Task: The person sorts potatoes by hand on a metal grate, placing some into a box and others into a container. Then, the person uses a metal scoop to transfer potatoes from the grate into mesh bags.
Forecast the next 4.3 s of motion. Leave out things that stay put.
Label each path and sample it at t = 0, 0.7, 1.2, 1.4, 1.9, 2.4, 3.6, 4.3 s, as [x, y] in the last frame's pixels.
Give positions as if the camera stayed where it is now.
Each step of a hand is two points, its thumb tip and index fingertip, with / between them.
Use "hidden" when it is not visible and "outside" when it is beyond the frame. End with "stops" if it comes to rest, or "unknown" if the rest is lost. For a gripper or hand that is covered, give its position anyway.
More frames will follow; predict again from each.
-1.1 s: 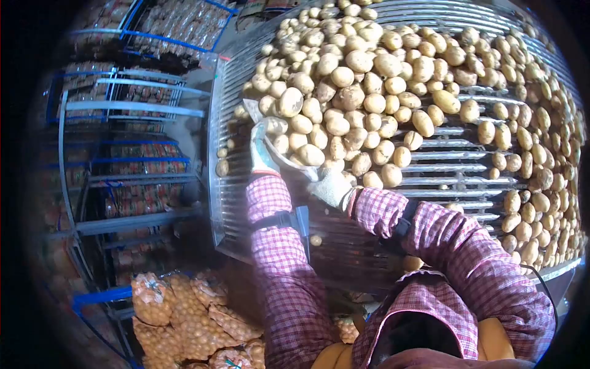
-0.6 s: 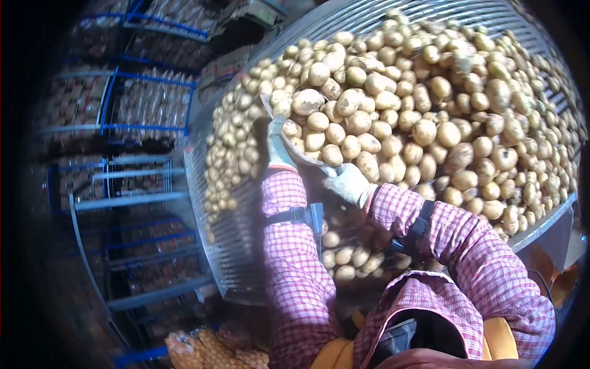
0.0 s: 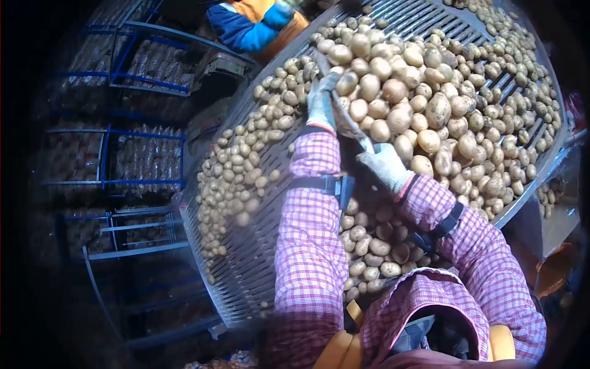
metal scoop: [341, 109] [233, 252] [212, 301] [207, 292] [201, 238] [230, 180] [280, 212] [255, 311]
heap of yellow potatoes: [396, 101] [201, 231] [201, 231] [201, 231] [204, 224] [247, 174] [331, 234] [323, 271]
left hand: [334, 74]/[332, 69] [220, 259]/[223, 251] [232, 301]/[234, 298] [223, 295]/[226, 296] [223, 243]/[226, 244] [257, 199]/[260, 204] [308, 244]/[313, 248] [284, 325]/[285, 327]
right hand: [359, 157]/[362, 160] [264, 271]/[268, 264] [249, 288]/[246, 284] [258, 271]/[259, 266] [277, 261]/[281, 256] [342, 248]/[343, 242] [400, 266]/[400, 262] [343, 304]/[347, 300]

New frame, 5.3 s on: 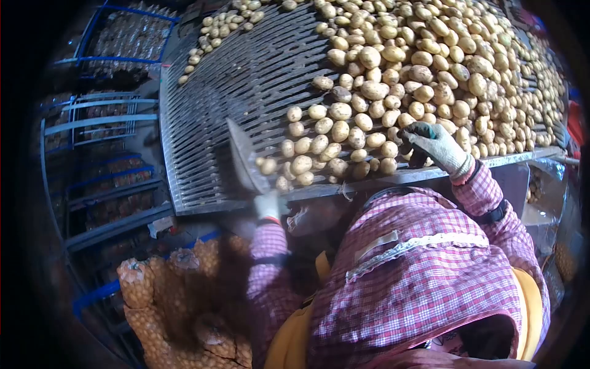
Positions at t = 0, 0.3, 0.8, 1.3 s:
metal scoop: [245, 159] [295, 119] [253, 151] [261, 112]
heap of yellow potatoes: [383, 101] [361, 114] [374, 101] [374, 101]
left hand: [275, 187]/[279, 194] [319, 165]/[321, 171] [254, 179]/[256, 189] [242, 149]/[215, 145]
right hand: [408, 138]/[401, 135] [396, 127]/[393, 129] [350, 142]/[343, 127] [403, 145]/[402, 138]

